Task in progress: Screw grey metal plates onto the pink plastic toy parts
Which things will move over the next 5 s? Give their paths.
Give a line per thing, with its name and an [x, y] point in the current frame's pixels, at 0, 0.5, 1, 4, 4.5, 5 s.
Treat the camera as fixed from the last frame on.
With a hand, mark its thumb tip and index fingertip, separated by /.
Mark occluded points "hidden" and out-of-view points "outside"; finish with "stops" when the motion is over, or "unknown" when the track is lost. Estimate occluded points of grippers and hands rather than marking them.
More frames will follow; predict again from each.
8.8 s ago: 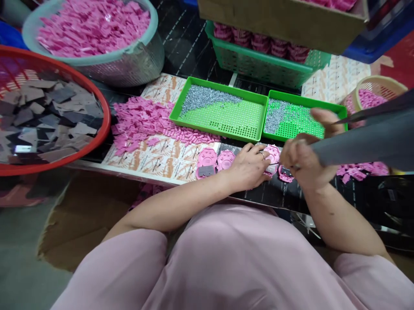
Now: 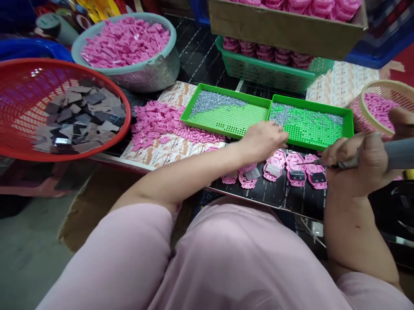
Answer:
grey electric screwdriver: hidden [366, 163] [388, 96] [301, 175] [323, 161] [368, 82]
pink toy part with grey plate: [249, 174] [249, 174] [249, 174] [248, 172] [247, 172] [258, 168]
left hand: [283, 145]/[278, 145] [276, 120]/[273, 124] [262, 147]/[261, 150] [250, 180]/[247, 177] [251, 181]/[246, 179] [260, 179]/[256, 176]

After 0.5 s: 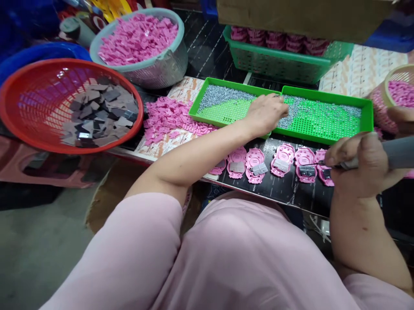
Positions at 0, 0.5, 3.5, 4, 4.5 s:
grey electric screwdriver: [388, 155] outside [313, 166] [338, 150] [394, 62]
pink toy part with grey plate: [256, 165] [256, 165] [255, 166] [254, 166] [265, 162]
left hand: [285, 113]/[282, 117] [270, 141]/[269, 144] [257, 174]/[254, 172] [257, 175]/[253, 173] [267, 174]/[263, 170]
right hand: [360, 137]/[366, 137] [362, 73]/[376, 76] [286, 153]/[304, 131] [301, 139]/[317, 112] [328, 71]/[345, 64]

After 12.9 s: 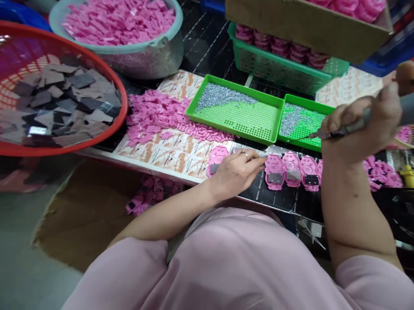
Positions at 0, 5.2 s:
left hand: [262, 167]/[266, 160] [242, 191]/[244, 171]

